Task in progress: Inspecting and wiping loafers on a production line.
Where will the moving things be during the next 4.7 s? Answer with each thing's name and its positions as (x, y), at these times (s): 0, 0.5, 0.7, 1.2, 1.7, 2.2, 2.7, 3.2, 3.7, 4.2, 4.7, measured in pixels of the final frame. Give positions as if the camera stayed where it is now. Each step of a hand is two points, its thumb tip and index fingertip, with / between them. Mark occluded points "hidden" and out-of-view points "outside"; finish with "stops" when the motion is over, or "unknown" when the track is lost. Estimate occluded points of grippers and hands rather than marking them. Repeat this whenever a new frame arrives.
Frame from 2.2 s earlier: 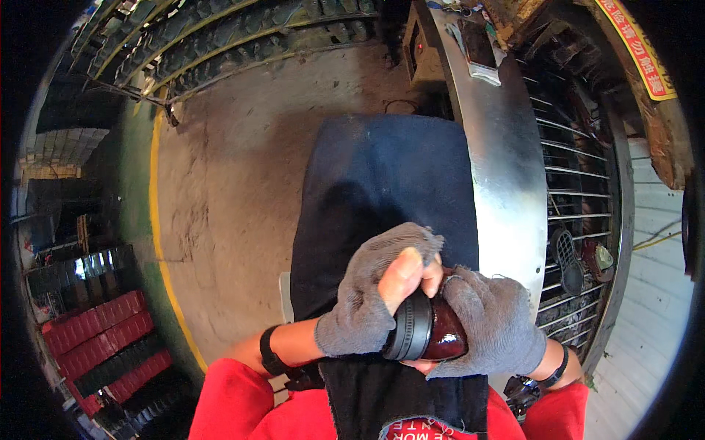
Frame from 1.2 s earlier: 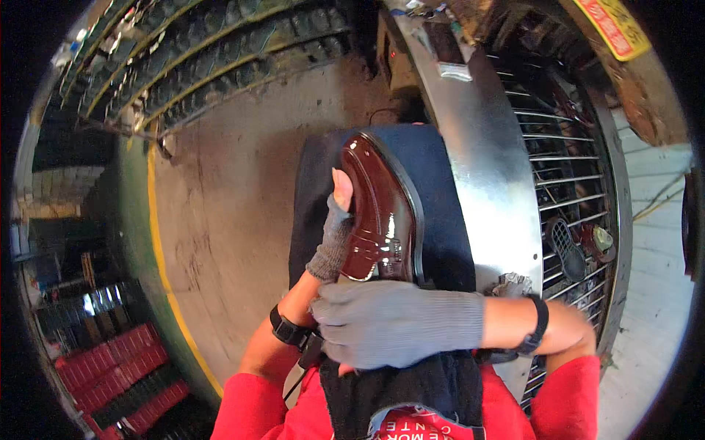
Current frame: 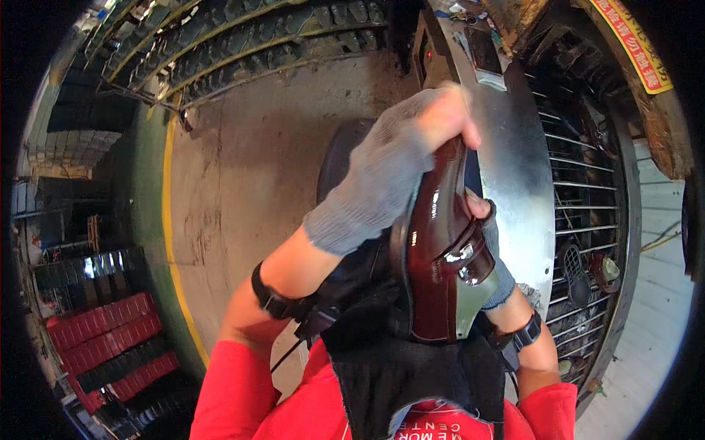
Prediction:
glossy burgundy loafer: (441, 242) (445, 231) (515, 217) (574, 351) (567, 370) stops
glossy burgundy loafer: (605, 271) (605, 271) (605, 271) (605, 271) (605, 271) (595, 314) (517, 243) (476, 242) (452, 235) (438, 237) (439, 242)
black rubber sole: (574, 273) (574, 273) (574, 273) (574, 273) (529, 237) (431, 218) (430, 242) (417, 227) (418, 193) (405, 215) (407, 234)
left hand: (439, 97)/(471, 135) (451, 210)/(439, 151) (461, 189)/(475, 157) (395, 192)/(405, 191) (463, 213)/(468, 219) (435, 220)/(429, 208) (474, 190)/(470, 159) (440, 172)/(421, 144) (409, 114)/(445, 117) (405, 128)/(453, 128) (430, 182)/(455, 142)
right hand: (484, 191)/(424, 186) (452, 260)/(439, 236) (517, 246)/(499, 222) (572, 341)/(593, 330) (518, 295)/(536, 254) (611, 277)/(604, 275) (531, 286)/(521, 240) (506, 250)/(456, 244) (500, 225)/(427, 233) (481, 226)/(425, 228) (482, 233)/(427, 226)

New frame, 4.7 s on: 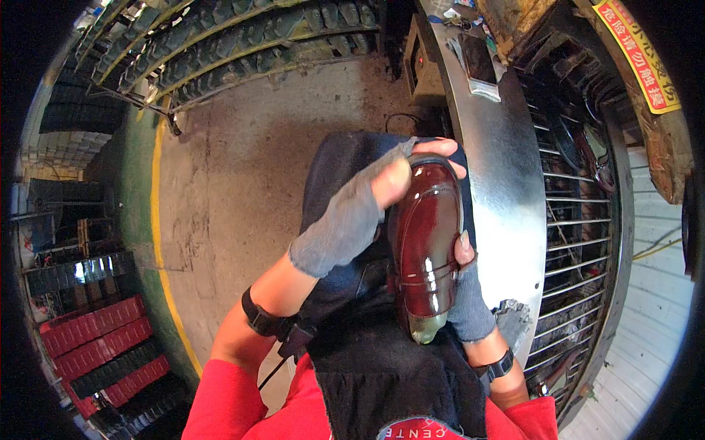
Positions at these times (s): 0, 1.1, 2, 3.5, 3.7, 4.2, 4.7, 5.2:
glossy burgundy loafer: (426, 244) (476, 274) (456, 258) (437, 340) (437, 303) (447, 323) (444, 320) (473, 257)
black rubber sole: (393, 236) (482, 251) (426, 242) (400, 327) (392, 307) (406, 321) (406, 324) (420, 296)
left hand: (415, 182)/(442, 143) (430, 303)/(461, 187) (443, 261)/(426, 210) (383, 239)/(401, 258) (360, 222)/(386, 244) (381, 239)/(403, 258) (412, 258)/(431, 226) (381, 174)/(420, 186)
right hand: (470, 234)/(415, 228) (524, 245)/(513, 210) (426, 297)/(449, 233) (408, 377)/(421, 313) (422, 341)/(441, 259) (423, 366)/(435, 304) (468, 392)/(441, 302) (550, 167)/(435, 190)

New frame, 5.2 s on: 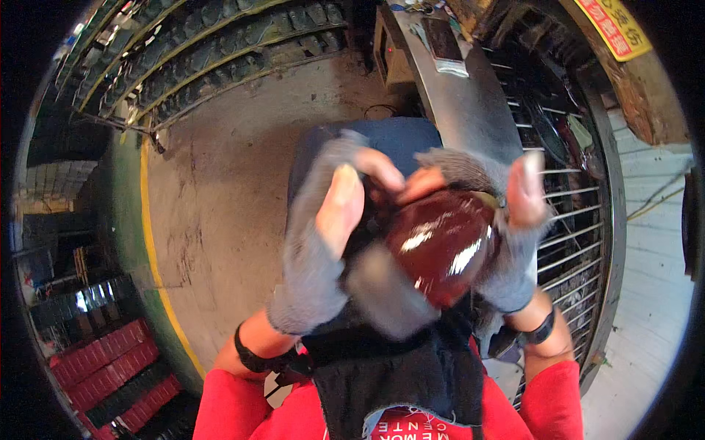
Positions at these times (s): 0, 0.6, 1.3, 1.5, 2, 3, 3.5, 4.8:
glossy burgundy loafer: (435, 247) (364, 235) (379, 241) (400, 241) (413, 251) (401, 165) (567, 282) hidden
black rubber sole: (386, 291) (411, 222) (412, 184) (405, 170) (380, 266) (377, 157) (557, 277) hidden
black rubber sole: (548, 135) (548, 135) (548, 135) (548, 135) (548, 135) (548, 135) (548, 135) (403, 191)
left hand: (341, 173)/(386, 180) (295, 184)/(368, 190) (332, 234)/(370, 190) (383, 247)/(359, 193) (404, 98)/(415, 161) (375, 206)/(373, 183) (373, 174)/(392, 182) (398, 216)/(394, 195)
right hand: (516, 145)/(402, 182) (430, 249)/(421, 250) (393, 248)/(414, 161) (409, 246)/(415, 159) (412, 220)/(387, 213) (417, 179)/(400, 177) (568, 286)/(576, 280) (569, 154)/(584, 138)

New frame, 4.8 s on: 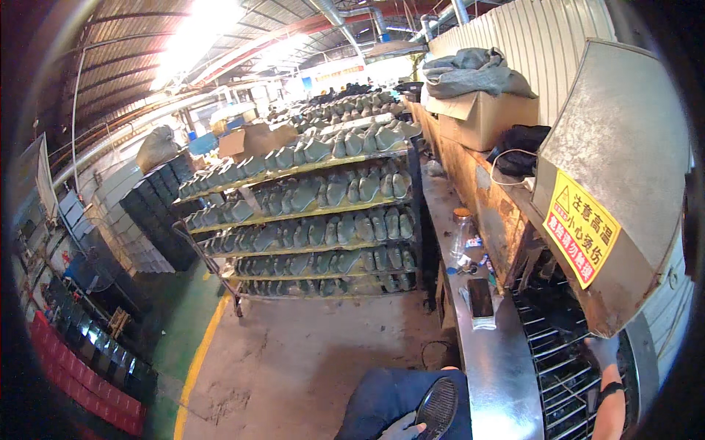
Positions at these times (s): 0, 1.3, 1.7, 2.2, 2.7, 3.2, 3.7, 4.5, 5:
glossy burgundy loafer: hidden (430, 433) (486, 439) (501, 427) (447, 432) (440, 439) outside (471, 425) (456, 428)
black rubber sole: (436, 408) (440, 394) (430, 422) (424, 403) (410, 408) (408, 412) (403, 405) (434, 418) (424, 416)
left hand: (428, 424)/(429, 411) (401, 390)/(428, 376) (446, 390)/(438, 367) (415, 360)/(437, 347) (411, 364)/(445, 361) (425, 426)/(438, 375) (392, 437)/(388, 385) (438, 407)/(443, 389) (421, 417)/(428, 404)
right hand: (581, 347)/(594, 325) outside/(426, 425) (492, 423)/outside (504, 413)/(447, 427) (464, 418)/(437, 418) (459, 422)/(431, 421) (435, 432)/(412, 437) (452, 438)/(456, 405) outside/(441, 410)

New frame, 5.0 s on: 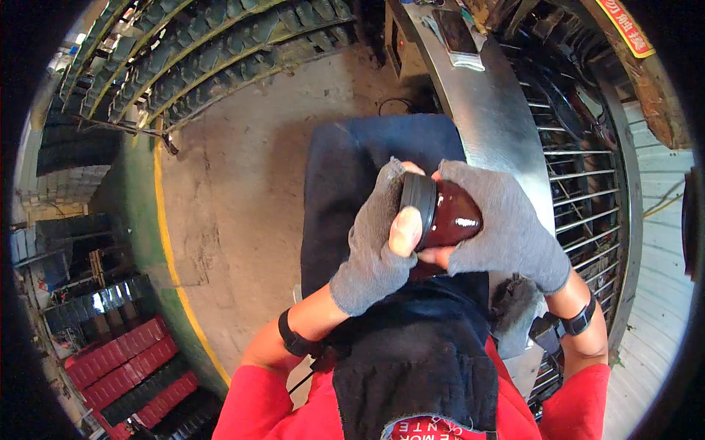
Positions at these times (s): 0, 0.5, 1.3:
glossy burgundy loafer: (452, 217) (454, 317) (442, 328)
black rubber sole: (416, 209) (415, 317) (406, 340)
left hand: (416, 215)/(417, 184) (422, 245)/(437, 236) (405, 249)/(432, 251)
right hand: (431, 261)/(444, 195) (420, 361)/(439, 281) (470, 394)/(430, 297)

